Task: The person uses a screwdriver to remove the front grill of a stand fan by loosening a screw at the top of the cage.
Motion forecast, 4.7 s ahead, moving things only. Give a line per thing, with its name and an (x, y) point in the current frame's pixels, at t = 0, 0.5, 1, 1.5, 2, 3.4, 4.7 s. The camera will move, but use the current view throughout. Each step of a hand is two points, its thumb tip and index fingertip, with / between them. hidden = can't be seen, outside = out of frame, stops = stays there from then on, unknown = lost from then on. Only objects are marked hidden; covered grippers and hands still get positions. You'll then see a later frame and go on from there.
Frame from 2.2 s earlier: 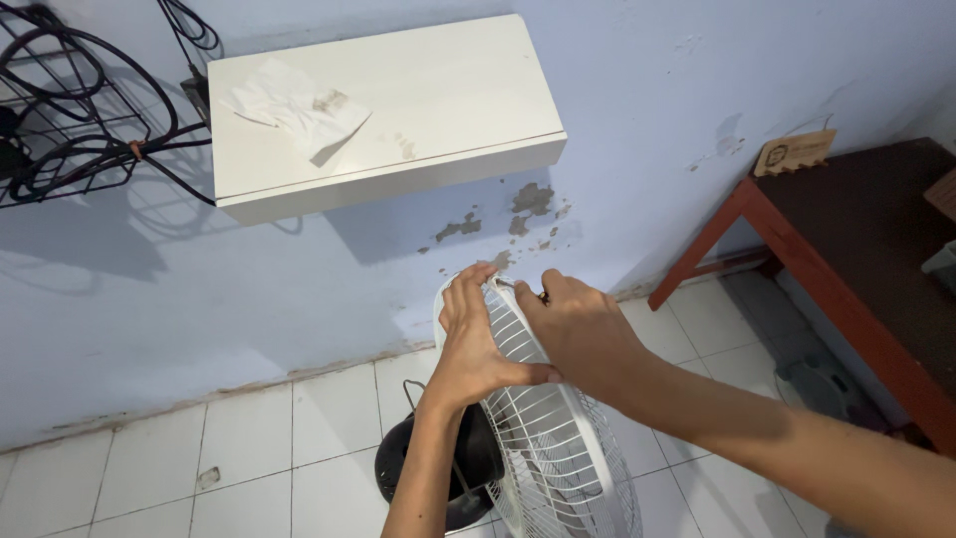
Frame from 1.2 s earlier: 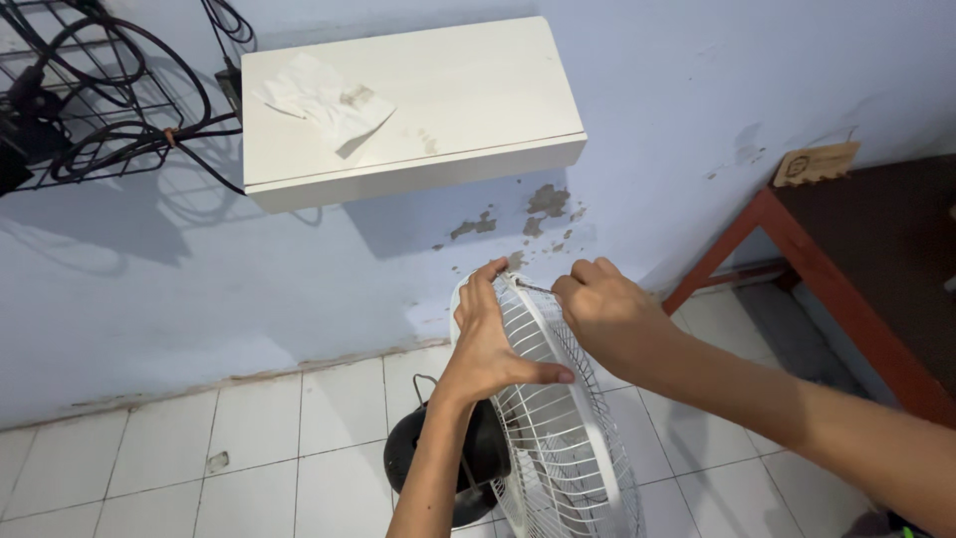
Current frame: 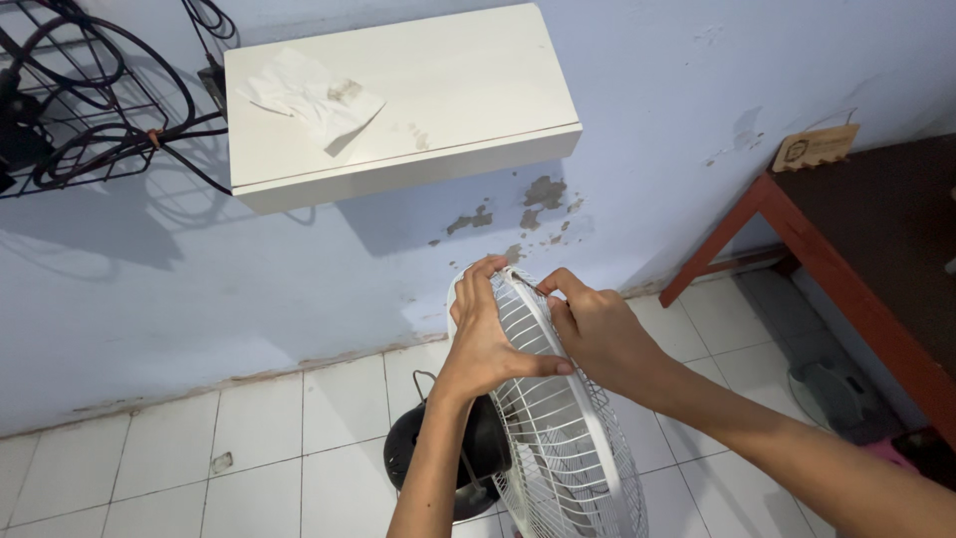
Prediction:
small screwdriver with black and yellow handle: (541, 293) (540, 293) (525, 281) (522, 279) (568, 261) (522, 245) (513, 266)
white wire front fan grill: (605, 427) (605, 427) (605, 427) (605, 427) (605, 427) (605, 427) (584, 367)
left hand: (567, 375)/(499, 261) (566, 376)/(498, 261) (564, 374)/(494, 258) (571, 380)/(493, 259) (570, 380)/(490, 256) (573, 329)/(504, 295) (593, 335)/(504, 307)
right hand: (552, 303)/(545, 296) (549, 301)/(544, 294) (551, 326)/(546, 298) (553, 303)/(538, 283) (560, 273)/(560, 253) (520, 268)/(516, 256) (524, 277)/(509, 269)

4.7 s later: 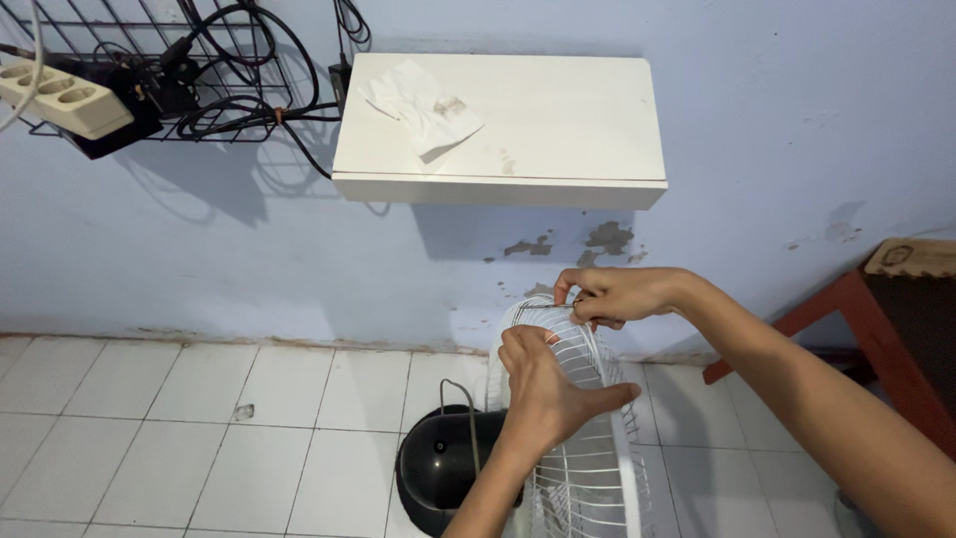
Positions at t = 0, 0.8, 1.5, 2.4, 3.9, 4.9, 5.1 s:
small screwdriver with black and yellow handle: (568, 306) (567, 298) (609, 314) (636, 294) (669, 295) (817, 465) outside
white wire front fan grill: (623, 426) (620, 419) (625, 447) (617, 446) (610, 363) (664, 451) (699, 464)
left hand: (635, 397)/(550, 344) (594, 356)/(545, 343) (581, 341)/(543, 335) (570, 340)/(534, 337) (552, 330)/(505, 326) outside/(644, 469) outside
right hand: (577, 321)/(563, 308) (561, 317)/(553, 295) (594, 368)/(621, 348) (602, 294)/(615, 315) (650, 311)/(673, 319) (775, 447)/(778, 456) (841, 529)/outside

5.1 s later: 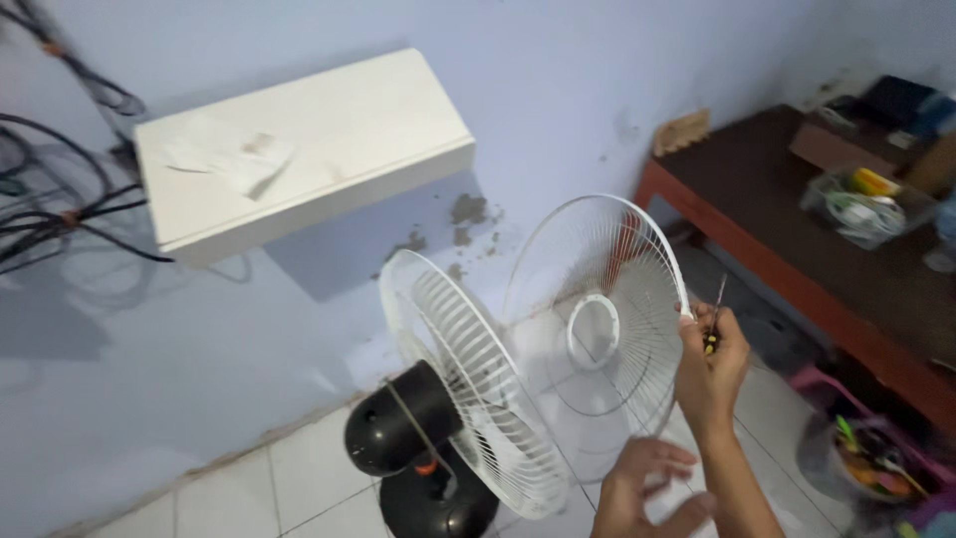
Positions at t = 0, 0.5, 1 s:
small screwdriver with black and yellow handle: (714, 326) (834, 441) (743, 530)
white wire front fan grill: (593, 333) (677, 388) (620, 474)
left hand: (698, 494)/(677, 461) (616, 483)/(621, 480) outside
right hand: (687, 320)/(695, 340) (808, 418)/(813, 429) (733, 520)/(735, 532)

